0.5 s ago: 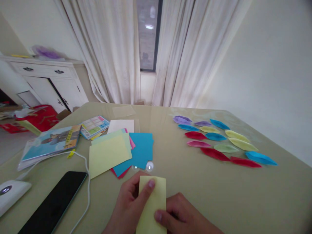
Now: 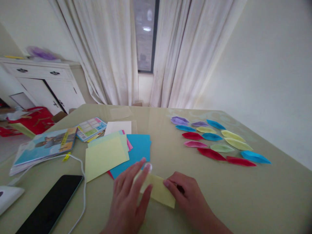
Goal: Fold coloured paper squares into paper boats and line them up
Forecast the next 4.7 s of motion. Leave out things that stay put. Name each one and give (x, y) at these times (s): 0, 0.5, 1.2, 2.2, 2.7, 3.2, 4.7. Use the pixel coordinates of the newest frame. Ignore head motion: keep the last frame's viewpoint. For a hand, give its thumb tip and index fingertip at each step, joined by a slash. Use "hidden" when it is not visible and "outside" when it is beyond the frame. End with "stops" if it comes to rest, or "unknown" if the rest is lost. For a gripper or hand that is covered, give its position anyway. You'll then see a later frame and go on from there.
folded yellow paper sheet: (158, 190) (168, 161) (157, 194) (157, 165) (152, 169) (147, 179) (154, 166)
left hand: (146, 182)/(147, 166) (130, 167)/(134, 164) (162, 197)/(162, 189) (147, 171)/(147, 173) (144, 173)/(141, 182) (138, 179)/(140, 177) (141, 167)/(139, 173)
right hand: (165, 179)/(168, 194) (183, 160)/(179, 165) (166, 180)/(170, 195) (174, 168)/(170, 186) (167, 178)/(159, 189) (162, 197)/(157, 213) (176, 177)/(169, 174)

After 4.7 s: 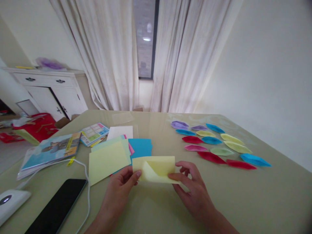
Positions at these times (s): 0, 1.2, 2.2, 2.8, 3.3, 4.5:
folded yellow paper sheet: (155, 170) (152, 185) (152, 188) (152, 190) stops
left hand: (142, 170)/(141, 177) (142, 202)/(147, 206) (136, 196)/(142, 197) (138, 231)/(145, 208) (139, 228)/(143, 213) outside/(148, 213)
right hand: (176, 180)/(170, 178) (162, 194)/(165, 205) (164, 193)/(166, 197) (166, 193)/(168, 200) (166, 189)/(168, 198) (165, 189)/(167, 198)

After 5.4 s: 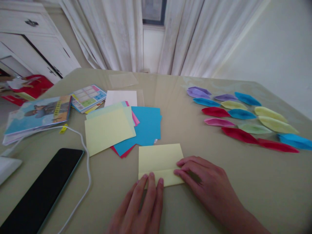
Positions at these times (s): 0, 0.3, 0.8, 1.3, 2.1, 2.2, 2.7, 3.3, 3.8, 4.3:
folded yellow paper sheet: (161, 165) (160, 165) (162, 163) (160, 159) (160, 158) (160, 159) (161, 162) (162, 167) (163, 167) (161, 171)
left hand: (153, 205)/(161, 183) (154, 206)/(163, 187) (168, 210)/(169, 180) (157, 198)/(165, 176) (162, 177)/(165, 181) (159, 177)/(164, 179) (157, 182)/(168, 182) (151, 166)/(153, 152) (152, 164)/(155, 150) (146, 161)/(157, 154)
right hand: (179, 167)/(181, 175) (178, 169)/(180, 174) (184, 162)/(190, 168) (178, 167)/(175, 166) (185, 170)/(175, 165) (185, 171)/(176, 165) (179, 177)/(175, 178) (177, 181)/(175, 175) (176, 182)/(175, 174) (173, 191)/(175, 175)

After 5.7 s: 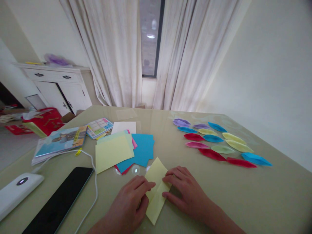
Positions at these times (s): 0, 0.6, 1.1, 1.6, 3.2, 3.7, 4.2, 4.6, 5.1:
folded yellow paper sheet: (157, 190) (162, 193) (162, 196) (159, 186) (158, 191) stops
left hand: (142, 194)/(158, 187) (144, 199)/(164, 186) (144, 199)/(151, 201) (151, 196)/(155, 189) unknown
right hand: (163, 195)/(163, 184) (166, 195)/(160, 183) (166, 189)/(158, 186) (167, 192)/(166, 198) (167, 188)/(169, 192) stops

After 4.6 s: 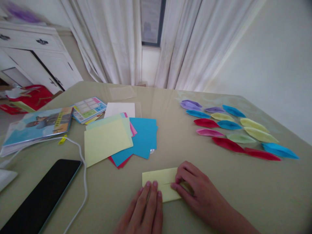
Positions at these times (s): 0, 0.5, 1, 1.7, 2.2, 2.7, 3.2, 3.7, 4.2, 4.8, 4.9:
left hand: (154, 214)/(160, 195) (154, 213)/(160, 194) (154, 214)/(159, 195) (158, 209)/(161, 194) (154, 211)/(161, 195) (156, 211)/(162, 195) (157, 214)/(165, 196) (158, 211)/(166, 195) (159, 213)/(166, 196) (163, 216)/(166, 194) (163, 216)/(166, 194)
right hand: (175, 183)/(177, 187) (174, 182)/(177, 186) (174, 182)/(178, 185) (174, 180)/(177, 185) (174, 181)/(176, 184) (177, 181)/(179, 184) (181, 180)/(185, 186) (182, 176)/(185, 182) stops

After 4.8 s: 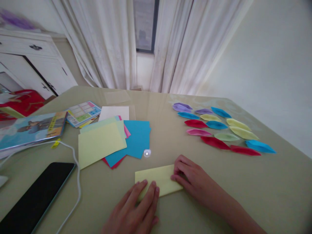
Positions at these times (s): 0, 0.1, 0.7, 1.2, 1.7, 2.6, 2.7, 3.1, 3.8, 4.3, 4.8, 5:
folded yellow paper sheet: (158, 182) (158, 182) (156, 181) (158, 178) (159, 179) (155, 182) (156, 183) (158, 182) (155, 191) (156, 195) (160, 191) (160, 191)
left hand: (155, 212)/(158, 191) (155, 211)/(158, 191) (158, 216)/(162, 192) (152, 214)/(158, 191) (155, 207)/(161, 195) (150, 193)/(157, 170) (150, 195)/(159, 172) (149, 194)/(155, 172) (146, 186)/(148, 172) (150, 191)/(151, 182) (148, 201)/(151, 192) (155, 210)/(155, 196)
right hand: (173, 175)/(176, 179) (173, 175)/(176, 179) (166, 186)/(159, 182) (175, 222)/(167, 191) (177, 219)/(169, 191) (159, 176)/(156, 154) (160, 176)/(156, 154) (165, 183)/(164, 164) (170, 190)/(169, 182) (174, 198)/(173, 193) (174, 177)/(176, 180) (172, 176)/(176, 177)

